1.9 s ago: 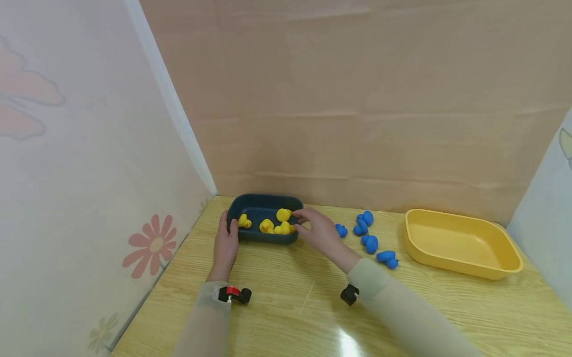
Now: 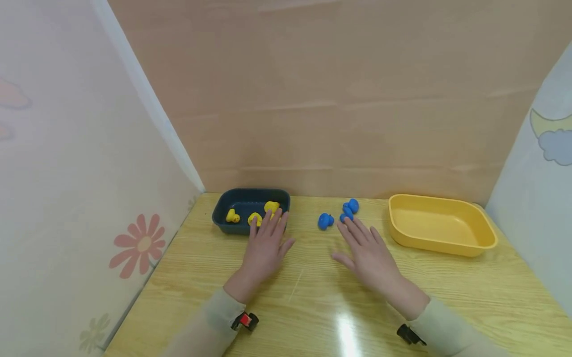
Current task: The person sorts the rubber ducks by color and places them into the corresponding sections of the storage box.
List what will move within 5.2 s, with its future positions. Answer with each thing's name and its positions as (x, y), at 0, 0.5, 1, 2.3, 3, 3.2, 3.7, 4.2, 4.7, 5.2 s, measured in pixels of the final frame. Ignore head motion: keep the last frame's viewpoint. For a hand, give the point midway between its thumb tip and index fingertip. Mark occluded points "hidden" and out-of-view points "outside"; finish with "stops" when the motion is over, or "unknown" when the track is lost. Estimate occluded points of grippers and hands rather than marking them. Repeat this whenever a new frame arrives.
blue rubber duck: (373, 243) (373, 243) (373, 243) (373, 243) (377, 245) (377, 245) (378, 241) (389, 222) (402, 219) (403, 230)
left hand: (294, 228) (324, 246) (344, 252) (384, 246) (389, 245) (389, 246) (388, 243) (401, 225) (413, 221) (414, 223)
right hand: (341, 242) (347, 246) (366, 248) (471, 230) (501, 236) stops

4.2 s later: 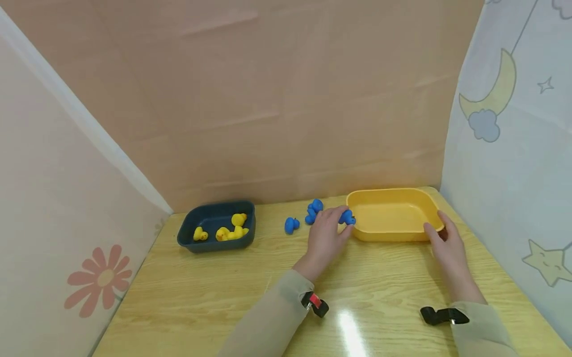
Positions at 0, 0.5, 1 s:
blue rubber duck: (347, 217) (359, 213) (361, 222)
left hand: (357, 218) (368, 213) (370, 215)

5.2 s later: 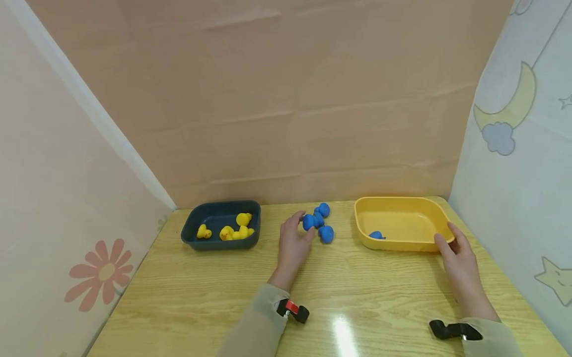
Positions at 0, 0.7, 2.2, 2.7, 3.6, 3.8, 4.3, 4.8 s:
blue rubber duck: (309, 221) (351, 217) (377, 216) stops
left hand: (314, 221) (356, 216) (363, 220) (341, 223) (334, 233) stops

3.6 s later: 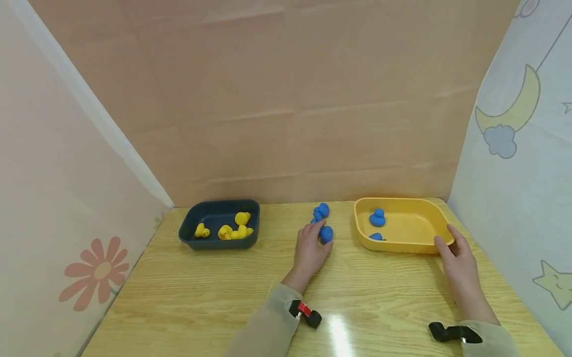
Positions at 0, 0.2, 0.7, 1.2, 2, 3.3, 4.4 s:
blue rubber duck: (326, 234) (326, 234) (326, 234) (326, 234) (327, 230) (377, 224) (365, 215)
left hand: (333, 233) (333, 235) (332, 235) (332, 235) (334, 233) (386, 225) (341, 217)

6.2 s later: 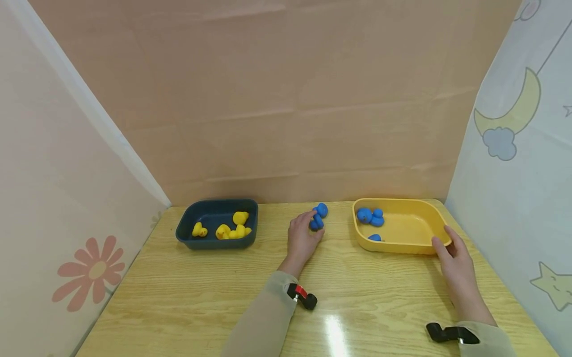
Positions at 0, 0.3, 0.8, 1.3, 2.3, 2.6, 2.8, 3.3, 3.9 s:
blue rubber duck: (316, 223) (317, 223) (318, 223) (319, 224) (367, 226) (378, 226) (382, 228) (407, 236) (407, 236)
left hand: (325, 223) (324, 224) (323, 224) (324, 223) (374, 225) (386, 227) (389, 228) (388, 230) (355, 220)

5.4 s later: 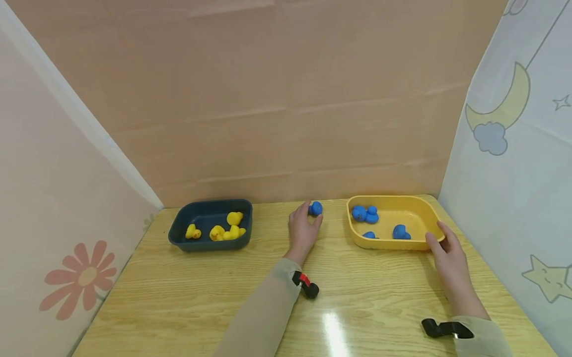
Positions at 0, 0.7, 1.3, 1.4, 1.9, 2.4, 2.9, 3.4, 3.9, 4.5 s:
blue rubber duck: (316, 209) (316, 210) (317, 211) (317, 211) (320, 212) (320, 213) (327, 211) (352, 216) (363, 222) (359, 223)
left hand: (320, 209) (322, 211) (323, 212) (323, 212) (323, 213) (324, 215) (330, 214) (356, 218) (368, 223) (369, 223)

